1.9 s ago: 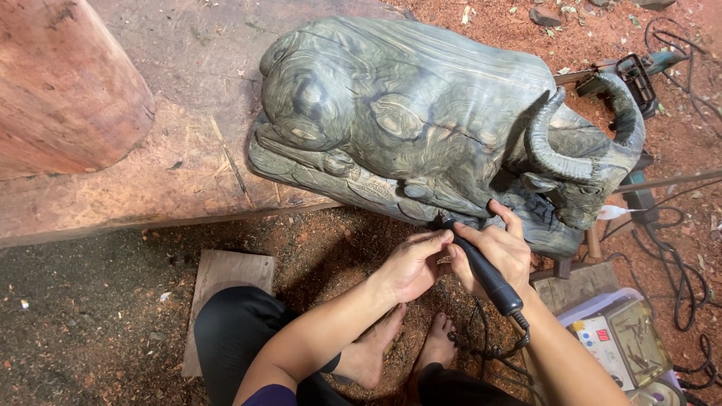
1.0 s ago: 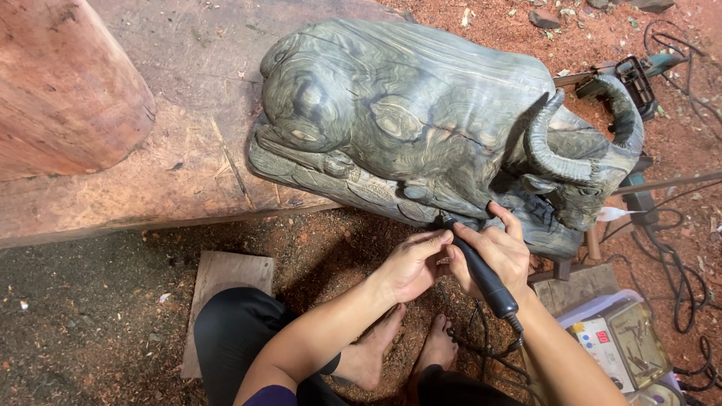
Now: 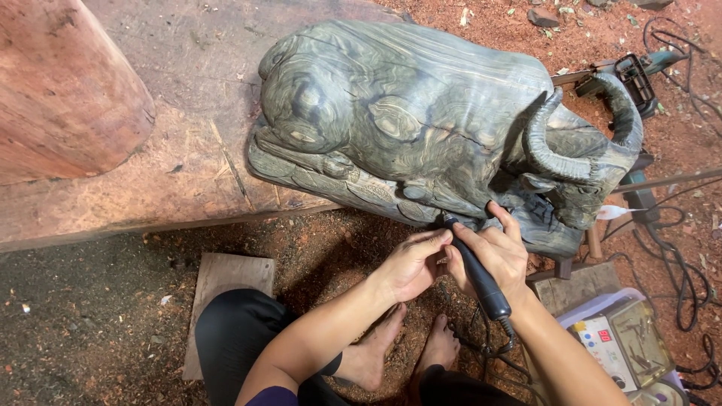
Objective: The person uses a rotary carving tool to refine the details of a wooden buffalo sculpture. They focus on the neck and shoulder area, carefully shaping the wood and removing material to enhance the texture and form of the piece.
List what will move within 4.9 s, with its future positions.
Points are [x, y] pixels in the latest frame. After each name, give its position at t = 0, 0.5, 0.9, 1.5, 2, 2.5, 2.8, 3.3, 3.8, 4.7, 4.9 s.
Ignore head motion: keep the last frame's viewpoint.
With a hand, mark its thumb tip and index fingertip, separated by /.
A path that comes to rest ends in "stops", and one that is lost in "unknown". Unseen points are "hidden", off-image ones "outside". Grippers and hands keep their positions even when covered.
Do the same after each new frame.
black rotary carving tool: [478, 272] [478, 272] [481, 273] [483, 272] [486, 269] [483, 272] [483, 273] [491, 279] [486, 272] [497, 314] [498, 311]
left hand: [449, 233]/[460, 231] [450, 233]/[459, 231] [451, 234]/[461, 232] [449, 237]/[458, 236] [451, 237]/[453, 245] [442, 240]/[457, 239] [444, 240]/[458, 238] [448, 244]/[460, 248] [448, 237]/[453, 243] [449, 264]/[465, 266] [448, 264]/[459, 271]
right hand: [446, 249]/[452, 229] [447, 247]/[453, 227] [447, 249]/[453, 229] [447, 252]/[452, 231] [451, 253]/[455, 234] [455, 248]/[457, 235] [454, 248]/[459, 234] [465, 253]/[467, 238] [458, 246]/[462, 233] [464, 291]/[468, 267] [473, 287]/[471, 264]

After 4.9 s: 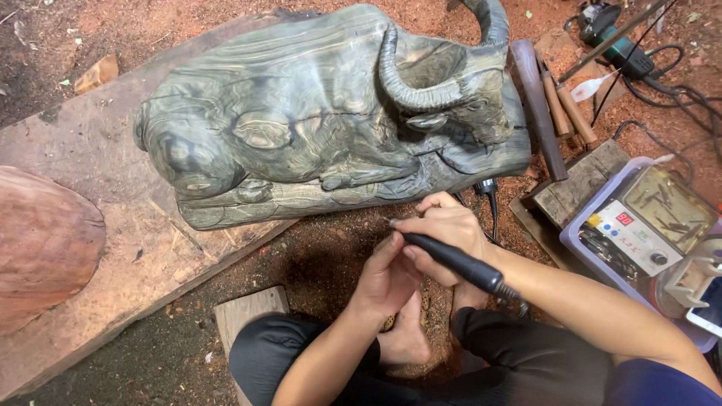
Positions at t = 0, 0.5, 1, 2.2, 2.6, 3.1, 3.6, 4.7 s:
black rotary carving tool: [449, 257] [454, 225] [438, 222] stops
left hand: [397, 230]/[410, 232] [401, 211]/[406, 211] [393, 205]/[399, 204] [392, 203]/[399, 202] [389, 199]/[400, 199] [394, 202]/[403, 201] [394, 203]/[402, 203] [392, 202]/[398, 206]
right hand: [402, 249]/[397, 227] [404, 217]/[401, 204] [392, 208]/[390, 196] stops

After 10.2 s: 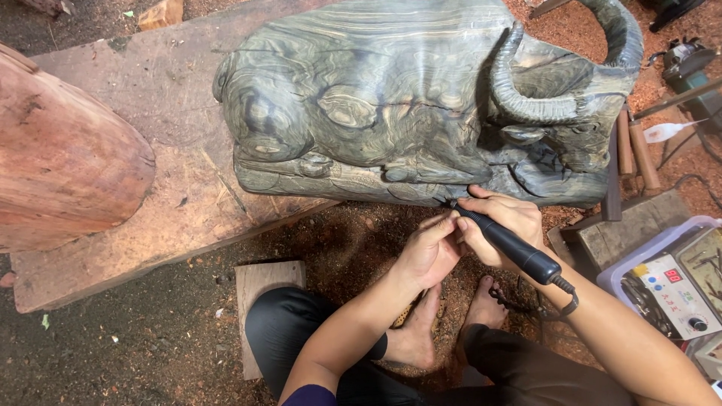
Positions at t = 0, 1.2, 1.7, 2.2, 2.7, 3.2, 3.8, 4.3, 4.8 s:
black rotary carving tool: [508, 242] [509, 242] [512, 241] [514, 242] [514, 241] [515, 242] [545, 269] [542, 241] [524, 234]
left hand: [454, 215]/[462, 217] [460, 209]/[471, 211] [460, 212]/[468, 216] [462, 215]/[469, 217] [463, 214]/[473, 216] [463, 214]/[474, 215] [490, 234]/[499, 241] [478, 220]/[489, 220] [465, 211]/[477, 210]
right hand: [461, 220]/[462, 207] [465, 216]/[464, 204] [466, 218]/[466, 206] [468, 218]/[467, 206] [467, 217]/[467, 206] [467, 220]/[468, 208] [490, 250]/[492, 231] [487, 220]/[486, 211] [472, 212]/[472, 205]

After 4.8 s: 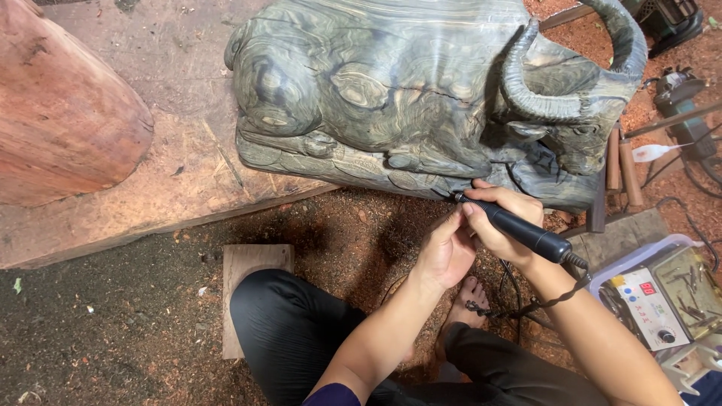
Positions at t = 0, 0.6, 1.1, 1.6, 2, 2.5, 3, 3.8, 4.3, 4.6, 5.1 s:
black rotary carving tool: [516, 228] [532, 231] [522, 229] [523, 228] [523, 227] [526, 229] [527, 228] [530, 228] stops
left hand: [461, 201]/[473, 201] [476, 201]/[485, 206] [469, 200]/[481, 204] [471, 199]/[480, 202] [472, 201]/[478, 204] [472, 203]/[479, 204] [473, 197]/[480, 201] [476, 198]/[482, 201] stops
right hand: [467, 204]/[468, 197] [481, 204]/[480, 198] [474, 203]/[475, 198] [475, 201]/[477, 196] [475, 200]/[478, 194] [478, 202]/[478, 197] [479, 199]/[480, 193] stops

